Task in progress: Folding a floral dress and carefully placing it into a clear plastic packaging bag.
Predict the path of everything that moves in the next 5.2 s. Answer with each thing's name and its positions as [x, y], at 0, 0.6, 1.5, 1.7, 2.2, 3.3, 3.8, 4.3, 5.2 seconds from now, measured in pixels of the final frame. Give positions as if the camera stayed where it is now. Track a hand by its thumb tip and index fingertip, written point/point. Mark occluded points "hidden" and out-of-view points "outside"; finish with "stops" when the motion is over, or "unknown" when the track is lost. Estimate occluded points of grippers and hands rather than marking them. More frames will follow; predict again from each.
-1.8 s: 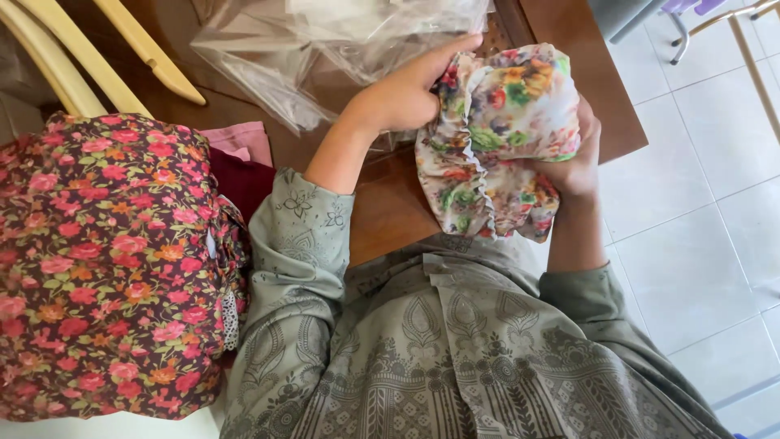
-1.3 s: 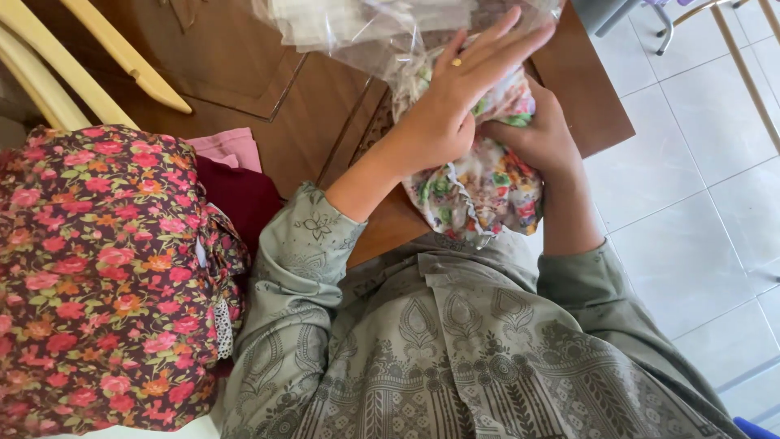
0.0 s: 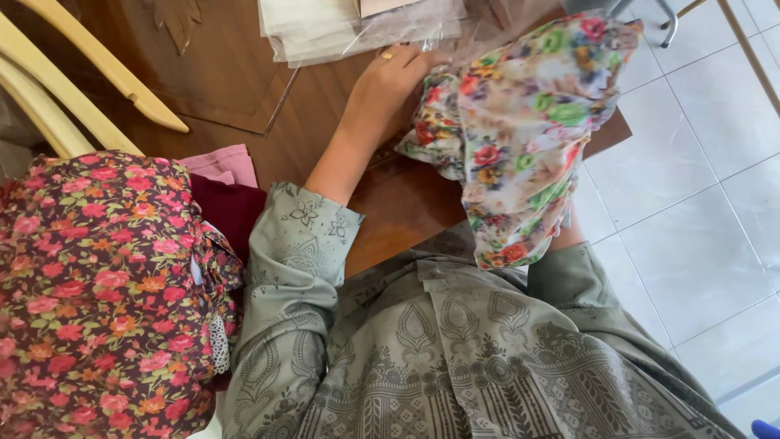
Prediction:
white floral dress: [522, 134] [499, 122] [440, 140] [444, 133] [448, 135] [507, 95] [463, 107] [429, 139] [411, 152]
clear plastic bag: [487, 27] [449, 27] [405, 25] [411, 26] [437, 27] hidden [469, 9] [473, 28] [457, 38]
left hand: [425, 81]/[443, 56] [417, 71]/[414, 63] [409, 67]/[411, 60] [417, 86]/[425, 76] [441, 95]/[448, 76] [373, 53]/[378, 20] [394, 72]/[396, 54] [397, 78]/[402, 48] [397, 84]/[376, 24]
right hand: [552, 109]/[538, 94] [558, 99]/[551, 81] [442, 110]/[438, 63] [445, 100]/[452, 47] [441, 89]/[527, 31] [619, 45]/[609, 13] [528, 103]/[533, 79] [445, 145]/[442, 70] [407, 154]/[396, 77]

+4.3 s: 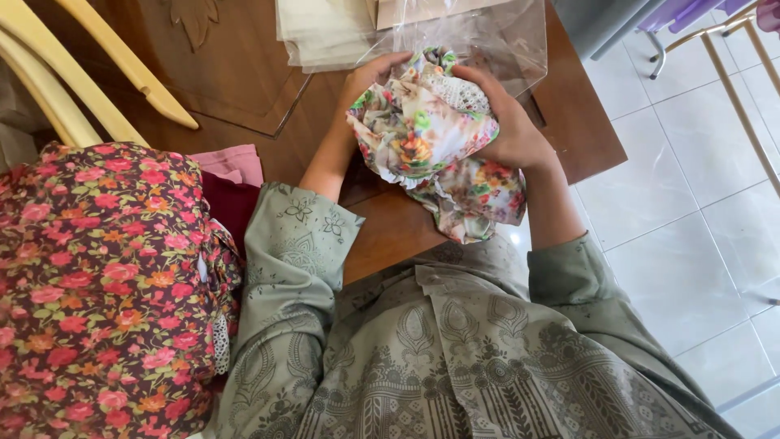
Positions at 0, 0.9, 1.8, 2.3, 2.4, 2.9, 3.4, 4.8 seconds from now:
white floral dress: [436, 140] [419, 152] [437, 135] [442, 139] [445, 142] [445, 146] [448, 147] [453, 120]
clear plastic bag: [481, 39] [467, 47] [458, 23] [498, 60] [506, 64] [505, 83] [439, 61] [480, 87]
left hand: [406, 82]/[412, 54] [406, 87]/[390, 28] [401, 34]/[408, 11] [399, 46]/[415, 37] [397, 48]/[408, 43] [388, 53]/[409, 31] [362, 77]/[360, 28] [495, 207]/[485, 198]
right hand: [452, 147]/[453, 75] [414, 153]/[409, 78] [437, 113]/[457, 66] [466, 104]/[457, 94] [468, 104]/[458, 94] [476, 127]/[473, 98] [480, 125]/[475, 103] [483, 110]/[465, 97]

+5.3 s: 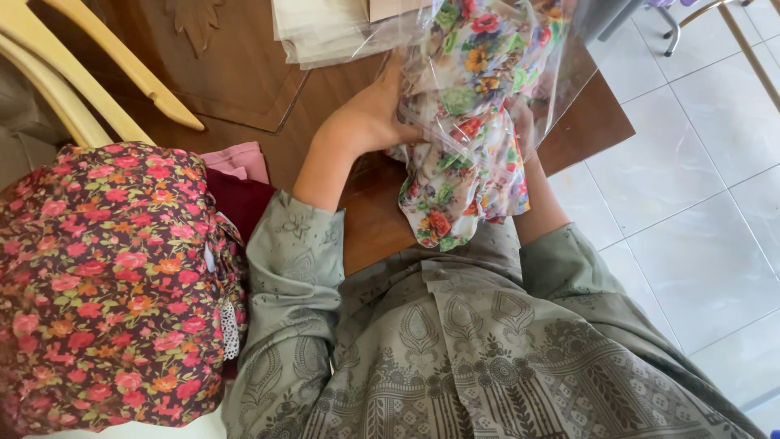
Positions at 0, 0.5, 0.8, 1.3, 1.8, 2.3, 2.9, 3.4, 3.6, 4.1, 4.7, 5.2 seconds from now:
white floral dress: [473, 116] [490, 137] [489, 140] [486, 145] [482, 143] [467, 152] [463, 155] [463, 158] stops
clear plastic bag: [494, 73] [521, 97] [520, 99] [527, 110] [528, 110] [515, 120] [505, 123] [502, 130] [499, 130] [494, 134] [489, 128] [487, 131]
left hand: [427, 138]/[398, 48] [421, 101]/[434, 80] [419, 103]/[430, 87] [418, 119]/[426, 93] [422, 97]/[427, 76] [419, 93]/[412, 57] [413, 104]/[418, 76] [414, 112]/[417, 91] [416, 113]/[417, 91] [421, 127]/[418, 98] [401, 117]/[400, 70] [401, 123]/[409, 72]
right hand: [510, 98]/[490, 85] [515, 109]/[494, 97] [521, 129]/[498, 117] [529, 195]/[505, 181] [520, 119]/[495, 109] [512, 126]/[491, 120] [503, 131]/[483, 119] [498, 130]/[478, 117] [497, 133]/[479, 117] [493, 133]/[485, 111] [485, 123]/[487, 96] [485, 135]/[485, 100]

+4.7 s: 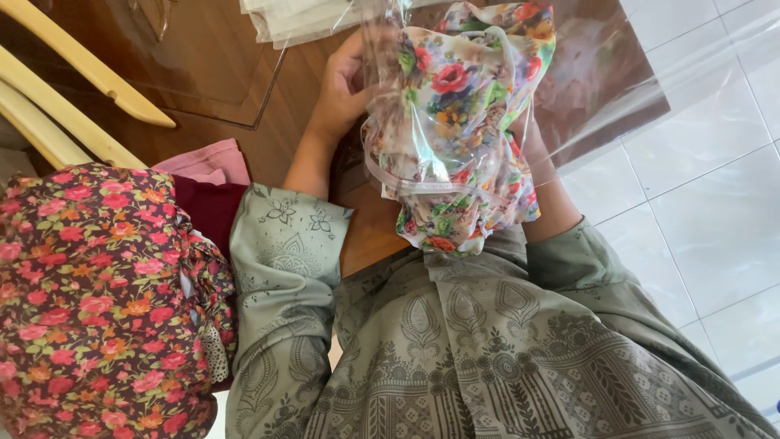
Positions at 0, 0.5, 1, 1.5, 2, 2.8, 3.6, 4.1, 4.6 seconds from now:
white floral dress: [461, 128] [460, 129] [460, 132] [457, 133] [464, 151] [469, 141] [454, 137] [484, 117] [497, 106]
clear plastic bag: [494, 95] [491, 99] [496, 87] [495, 76] [548, 82] [492, 37] [470, 4] outside [533, 44]
left hand: [393, 87]/[391, 30] [394, 94]/[401, 32] [413, 90]/[419, 56] [406, 82]/[409, 35] [406, 90]/[408, 69] [408, 111]/[409, 95] [382, 113]/[401, 10] [436, 100]/[452, 47] [454, 109]/[448, 97]
right hand: [489, 84]/[491, 53] [489, 100]/[489, 58] [496, 117]/[494, 98] [494, 120]/[487, 102] [509, 111]/[499, 94] [518, 106]/[510, 90] [494, 93]/[493, 63] [524, 82]/[508, 61] [559, 87]/[570, 64]

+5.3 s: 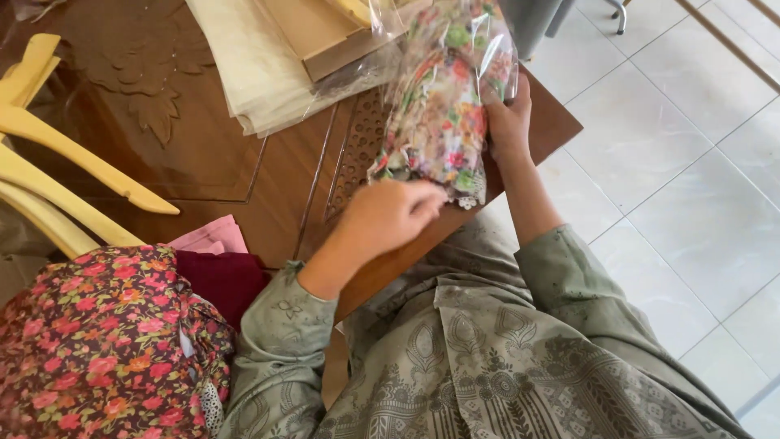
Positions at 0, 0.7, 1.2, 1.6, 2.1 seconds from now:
white floral dress: [441, 107] [408, 149] [380, 138] [368, 148] [373, 149]
clear plastic bag: [448, 85] [393, 125] [380, 127] [372, 136] [379, 135]
left hand: [436, 208]/[439, 205] [418, 154]/[407, 110] [437, 165]/[447, 133] [453, 183]/[455, 140] [447, 199]/[464, 161]
right hand: [494, 83]/[502, 64] [448, 167]/[455, 113] [443, 185]/[438, 165] [441, 150]/[436, 131] [457, 211]/[460, 180]

